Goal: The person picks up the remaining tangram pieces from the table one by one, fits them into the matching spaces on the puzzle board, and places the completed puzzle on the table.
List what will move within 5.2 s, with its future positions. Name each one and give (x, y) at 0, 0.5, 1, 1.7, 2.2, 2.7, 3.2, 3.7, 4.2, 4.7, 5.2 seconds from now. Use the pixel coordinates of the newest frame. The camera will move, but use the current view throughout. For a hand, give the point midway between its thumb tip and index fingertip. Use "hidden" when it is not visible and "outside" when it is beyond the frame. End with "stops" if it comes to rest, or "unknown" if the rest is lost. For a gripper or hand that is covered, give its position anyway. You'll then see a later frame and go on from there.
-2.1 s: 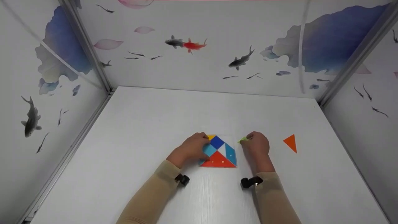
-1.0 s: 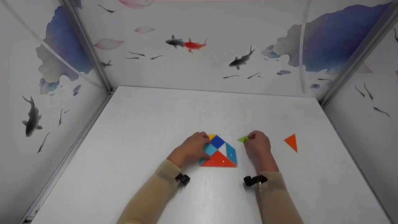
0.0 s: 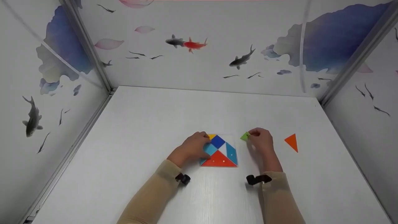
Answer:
small green tangram triangle: (246, 136) (246, 135) (246, 135) (240, 136) (235, 139) (230, 143) (226, 145) (225, 148) stops
right hand: (252, 135) (251, 133) (251, 132) (245, 133) (239, 135) (235, 138) (230, 140) (228, 140) stops

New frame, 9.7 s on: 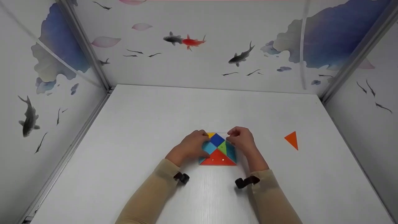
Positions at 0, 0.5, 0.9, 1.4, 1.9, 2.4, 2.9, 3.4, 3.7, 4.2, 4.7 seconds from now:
right hand: (231, 136) (236, 133) (241, 130) (258, 125) (269, 126) (281, 127) (291, 129) (298, 133) (298, 135) (296, 138) (295, 139)

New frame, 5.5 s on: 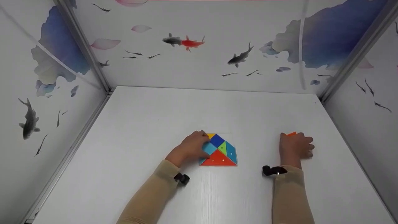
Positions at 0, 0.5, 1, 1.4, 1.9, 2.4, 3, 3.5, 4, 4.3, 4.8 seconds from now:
orange tangram triangle: (292, 135) (293, 135) (294, 134) (293, 133) (295, 133) (297, 134) (283, 135) (278, 135) (271, 132) (269, 131) (266, 130)
right hand: (292, 138) (293, 139) (293, 138) (293, 136) (294, 137) (293, 136) (282, 129) (277, 128) (276, 131) (275, 130) (273, 129)

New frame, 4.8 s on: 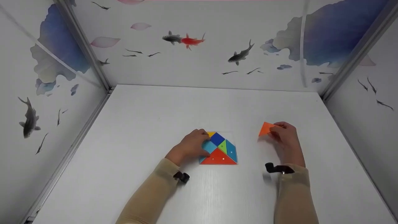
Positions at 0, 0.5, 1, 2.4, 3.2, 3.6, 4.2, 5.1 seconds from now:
orange tangram triangle: (266, 129) (263, 129) (260, 129) (254, 127) (252, 127) (248, 127) (241, 127) (231, 129)
right hand: (273, 127) (270, 127) (266, 127) (258, 123) (256, 123) (252, 124) (244, 125) (233, 129)

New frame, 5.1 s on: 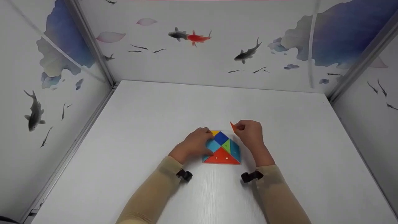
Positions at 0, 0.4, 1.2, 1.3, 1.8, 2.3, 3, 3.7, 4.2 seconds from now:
orange tangram triangle: (235, 129) (234, 130) (230, 129) (229, 130) (226, 133) stops
left hand: (217, 146) (217, 146) (217, 146) (217, 146) (217, 146) (217, 146) (217, 146) (217, 147) (226, 153)
right hand: (237, 129) (236, 130) (232, 131) (231, 132) (228, 135) (231, 136) stops

